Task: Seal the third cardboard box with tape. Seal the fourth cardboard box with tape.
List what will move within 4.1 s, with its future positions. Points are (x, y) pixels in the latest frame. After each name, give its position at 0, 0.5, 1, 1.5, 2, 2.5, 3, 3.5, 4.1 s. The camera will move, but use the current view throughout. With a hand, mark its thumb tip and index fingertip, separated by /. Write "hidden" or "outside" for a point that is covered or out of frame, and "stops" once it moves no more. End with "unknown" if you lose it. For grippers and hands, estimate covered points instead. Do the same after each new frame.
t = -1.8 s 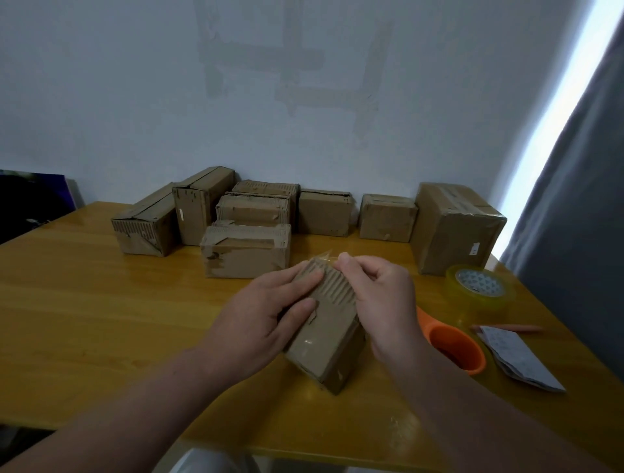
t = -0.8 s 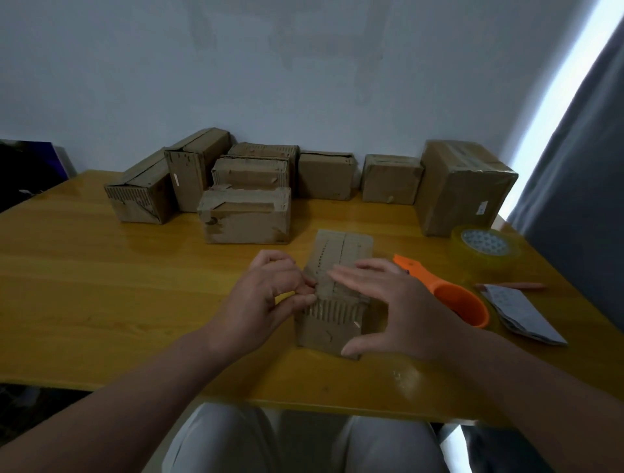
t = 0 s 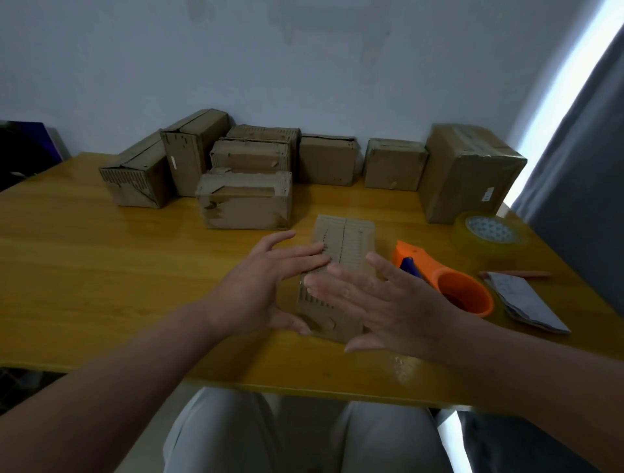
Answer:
small cardboard box with white label: (337, 276) (336, 273) (339, 274) (340, 278) (337, 233) (393, 174) (397, 174) (402, 168) (406, 167)
left hand: (315, 335)/(330, 249) (315, 338)/(331, 253) (309, 340)/(330, 251) (310, 313)/(328, 249) (285, 246)/(301, 195) (308, 183)/(303, 162) (305, 191)/(301, 166) (308, 173)/(301, 154) (302, 176)/(295, 149)
right hand: (343, 338)/(313, 274) (326, 328)/(292, 274) (333, 351)/(299, 301) (358, 339)/(310, 290) (348, 243)/(287, 207) (384, 178)/(358, 144) (382, 187)/(375, 167) (369, 177)/(369, 164) (336, 166)/(333, 126)

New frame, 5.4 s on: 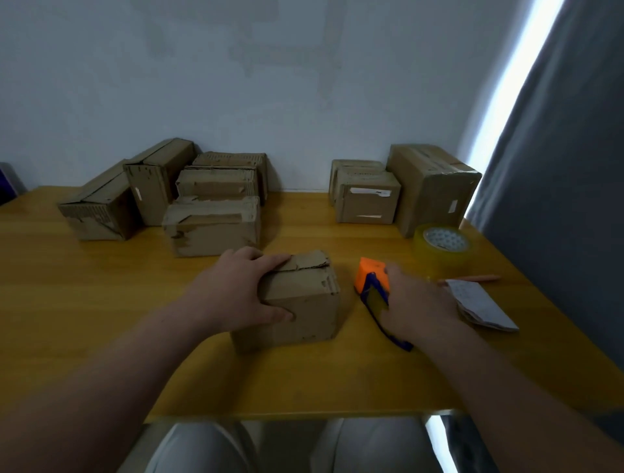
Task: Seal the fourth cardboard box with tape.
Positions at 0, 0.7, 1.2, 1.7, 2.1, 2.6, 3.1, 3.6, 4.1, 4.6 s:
orange and blue tape dispenser: (383, 297) (368, 281) (382, 251) (320, 236) (324, 234) (319, 237) (355, 245) (354, 249) stops
left hand: (294, 315)/(292, 246) (288, 258)/(293, 250) (277, 267)/(277, 248) (269, 271)/(280, 245) (243, 216)/(265, 243) (249, 237)/(259, 240) (219, 257)/(226, 266) (225, 255)/(229, 274) (245, 274)/(254, 289) (272, 279)/(242, 252)
right hand: (382, 307)/(384, 268) (350, 281)/(370, 247) (382, 255)/(387, 211) (330, 240)/(306, 189) (332, 238)/(308, 189) (325, 240)/(298, 191) (357, 238)/(314, 205) (349, 241)/(309, 215) (350, 240)/(310, 215) (351, 241)/(314, 213)

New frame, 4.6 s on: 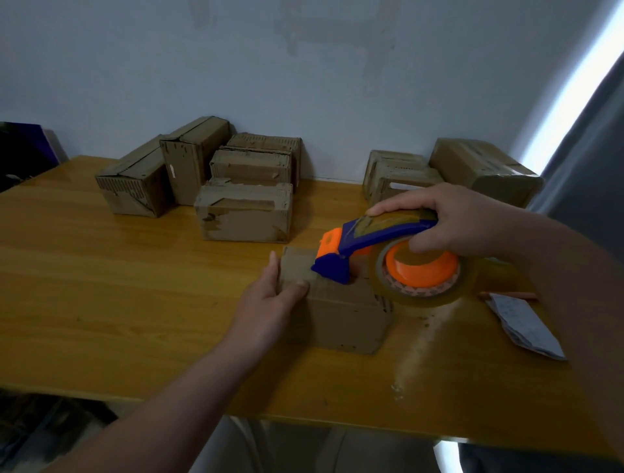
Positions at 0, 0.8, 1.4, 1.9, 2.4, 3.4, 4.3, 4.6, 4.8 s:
small plain cardboard box: (333, 304) (337, 302) (345, 297) (309, 291) (306, 288) (313, 289) (310, 286) (311, 284) (316, 282)
orange and blue tape dispenser: (397, 254) (400, 252) (427, 281) (383, 284) (415, 310) (422, 318) (413, 283) (407, 289) (412, 293)
left hand: (307, 276)/(276, 243) (327, 298)/(305, 234) (384, 319)/(345, 242) (332, 305)/(328, 236) (353, 314)/(341, 240) (346, 303)/(354, 248) (348, 281)/(342, 238) (345, 291)/(343, 236) (334, 307)/(350, 241)
right hand: (398, 244)/(361, 211) (408, 249)/(383, 211) (443, 301)/(429, 247) (390, 304)/(388, 249) (425, 334)/(425, 282) (414, 320)/(402, 279) (399, 287)/(428, 243) (406, 293)/(426, 251) (415, 299)/(428, 261)

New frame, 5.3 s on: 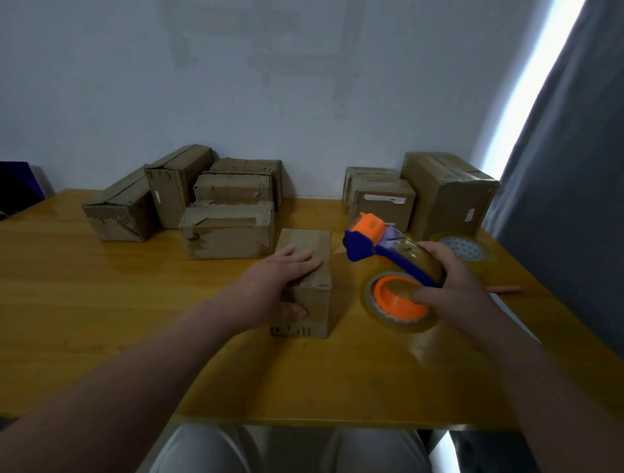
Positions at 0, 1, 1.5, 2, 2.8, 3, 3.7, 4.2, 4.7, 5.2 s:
small plain cardboard box: (301, 283) (300, 283) (300, 283) (300, 283) (296, 284) (289, 280) (291, 283) (291, 284) (283, 275) (284, 330)
orange and blue tape dispenser: (395, 271) (407, 283) (408, 288) (394, 302) (385, 315) (380, 318) (390, 323) (410, 342) (408, 300) (414, 301)
left hand: (308, 309)/(327, 250) (251, 260)/(249, 272) (255, 275)/(256, 291) (261, 280)/(265, 298) (283, 307)/(271, 238) (296, 312)/(322, 255) (292, 296)/(318, 253) (292, 297)/(318, 252) (284, 250)/(301, 232) (325, 250)/(332, 224)
right hand: (402, 294)/(409, 243) (422, 299)/(394, 244) (423, 302)/(392, 250) (406, 320)/(385, 263) (392, 330)/(375, 266) (380, 330)/(370, 270) (387, 327)/(358, 276) (398, 329)/(371, 292) (401, 304)/(394, 260) (358, 272)/(357, 249)

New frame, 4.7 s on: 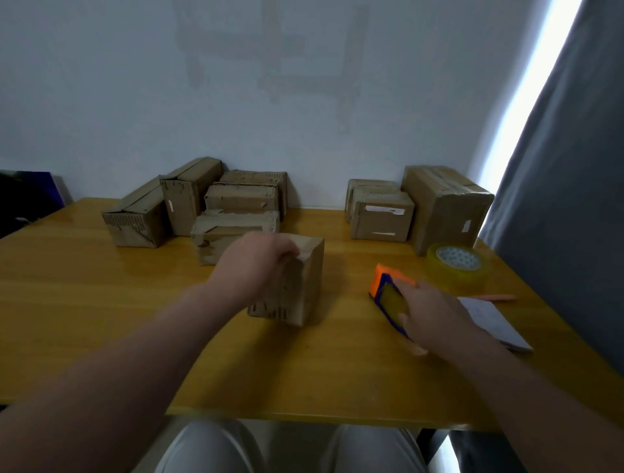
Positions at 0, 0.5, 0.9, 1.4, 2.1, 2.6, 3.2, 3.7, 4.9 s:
small plain cardboard box: (288, 280) (287, 331) (293, 329) (292, 329) (293, 329) (290, 330) (288, 328) (285, 300) (309, 312)
left hand: (288, 256)/(304, 240) (326, 256)/(332, 233) (311, 292)/(318, 280) (303, 294)/(313, 288) (302, 295)/(314, 289) (302, 284)/(313, 280) (284, 270)/(287, 240) (270, 270)/(273, 236) (283, 363)/(296, 282)
right hand: (398, 309)/(392, 268) (357, 277)/(356, 257) (346, 307)/(342, 276) (329, 280)/(327, 264) (318, 251)/(334, 285) (305, 263)/(298, 262) (315, 254)/(329, 236) (302, 248)/(312, 218) (317, 384)/(291, 309)

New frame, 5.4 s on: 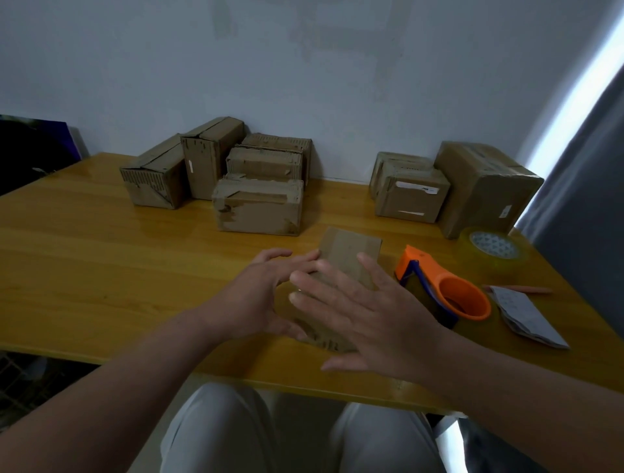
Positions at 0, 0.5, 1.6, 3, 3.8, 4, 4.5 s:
small plain cardboard box: (338, 285) (338, 284) (335, 271) (343, 256) (348, 260) stops
orange and blue tape dispenser: (440, 287) (440, 287) (433, 277) (464, 251) (439, 244) (438, 248) (455, 260)
left hand: (311, 343)/(330, 258) (305, 345)/(327, 258) (299, 234)/(320, 214) (340, 260)/(363, 233) (342, 242)/(347, 240) (330, 238)/(331, 239) (301, 238)/(287, 250)
right hand: (324, 352)/(302, 278) (335, 366)/(303, 312) (413, 295)/(420, 255) (448, 272)/(456, 212) (425, 267)/(424, 197) (424, 276)/(416, 205) (444, 276)/(425, 222)

